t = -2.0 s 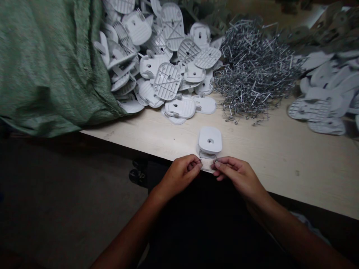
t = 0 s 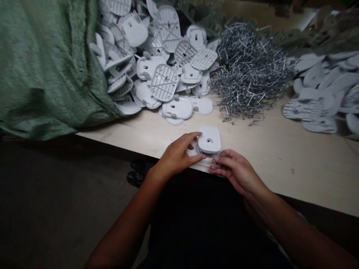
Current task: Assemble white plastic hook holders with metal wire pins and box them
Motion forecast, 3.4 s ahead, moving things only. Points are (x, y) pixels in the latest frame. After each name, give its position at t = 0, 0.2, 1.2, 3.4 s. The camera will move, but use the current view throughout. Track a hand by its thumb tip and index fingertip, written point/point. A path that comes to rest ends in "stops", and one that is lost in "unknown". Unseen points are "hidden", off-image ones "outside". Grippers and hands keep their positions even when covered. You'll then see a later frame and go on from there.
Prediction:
left hand: (203, 158)/(203, 137) (203, 155)/(207, 141) (202, 148)/(205, 142) (178, 95)/(171, 90)
right hand: (214, 158)/(221, 157) (215, 156)/(222, 154) (219, 148)/(218, 139) unknown

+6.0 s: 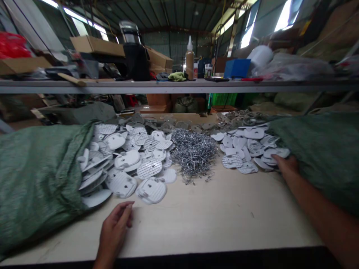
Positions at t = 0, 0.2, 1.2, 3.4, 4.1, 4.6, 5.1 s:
white oval plate with hole: hidden (266, 156) (257, 158) stops

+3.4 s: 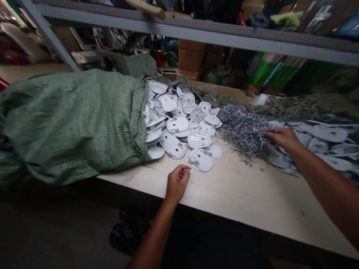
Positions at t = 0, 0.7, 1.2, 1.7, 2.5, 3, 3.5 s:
bent metal wire spring: hidden hidden hidden hidden hidden (246, 162) (241, 169)
left hand: (190, 169)/(191, 170) (193, 170)/(190, 168) (195, 169)/(191, 167) (196, 169)/(191, 168) (195, 170)/(192, 169) (194, 167)/(192, 165) (201, 161)/(200, 161)
right hand: (261, 133)/(264, 134) (259, 133)/(259, 132) (254, 159)/(254, 156) (239, 145)/(240, 150) (255, 145)/(259, 154) (246, 162)/(248, 169) (245, 163)/(242, 158)

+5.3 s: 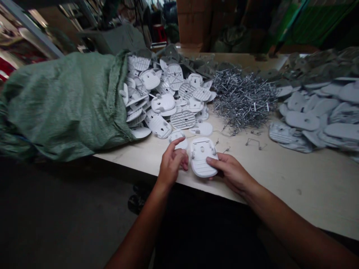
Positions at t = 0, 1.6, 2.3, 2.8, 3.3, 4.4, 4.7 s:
white ribbed base plate: (203, 158) (184, 162) (188, 163) (199, 173) (203, 172) (202, 169) (200, 173)
smooth white cover plate: hidden hidden (341, 139) (273, 165) (264, 162) (224, 167) (221, 172)
left hand: (188, 150)/(187, 140) (180, 148)/(189, 142) (183, 148)/(194, 144) (199, 161)/(207, 150) (203, 156)/(209, 151) (207, 162)/(207, 150) (195, 156)/(207, 149)
right hand: (205, 159)/(200, 160) (230, 202)/(212, 169) outside (292, 183)/(285, 175) (257, 173)/(262, 150) (215, 187)/(220, 153) (209, 193)/(217, 154)

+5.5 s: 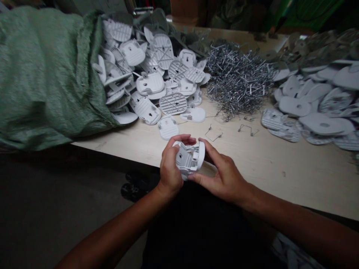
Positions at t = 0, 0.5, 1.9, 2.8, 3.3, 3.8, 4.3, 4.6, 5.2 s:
white ribbed base plate: (182, 159) (183, 156) (214, 147) (215, 147) (215, 147) (215, 147) (214, 148) (214, 147) (217, 146)
smooth white cover plate: (200, 156) (197, 153) (214, 139) (216, 139) (216, 139) (216, 139) (216, 140) (216, 139) (218, 138)
bent metal wire spring: (213, 134) (213, 134) (234, 164) (215, 164) (214, 162) (214, 162) (213, 163) (212, 160) (214, 155)
left hand: (181, 145)/(190, 138) (182, 146)/(189, 136) (210, 157)/(210, 141) (214, 161)/(209, 163) (212, 161)/(209, 164) (212, 161)/(208, 154) (213, 158)/(208, 155) (213, 156)/(207, 154) (211, 151)/(213, 140)
right hand: (188, 180)/(195, 138) (190, 178)/(191, 136) (238, 165)/(239, 166) (222, 163)/(219, 164) (220, 158)/(218, 160) (220, 158)/(219, 161) (220, 155)/(222, 157) (220, 152)/(226, 151) (224, 153)/(229, 147)

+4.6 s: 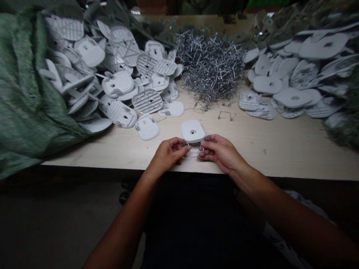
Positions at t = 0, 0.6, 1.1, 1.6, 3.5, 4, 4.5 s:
white ribbed base plate: (193, 139) (195, 137) (196, 139) (195, 140) (239, 146) (250, 145) (260, 145)
smooth white cover plate: (193, 131) (195, 129) (196, 131) (195, 131) (240, 141) (250, 141) (259, 141)
left hand: (193, 148)/(188, 147) (190, 143)/(192, 132) (186, 141)/(192, 132) (186, 140)/(190, 132) (59, 114)/(87, 119) unknown
right hand: (200, 143)/(206, 140) (203, 142)/(208, 136) (206, 141)/(203, 130) (206, 139)/(204, 127) (238, 150)/(247, 140) unknown

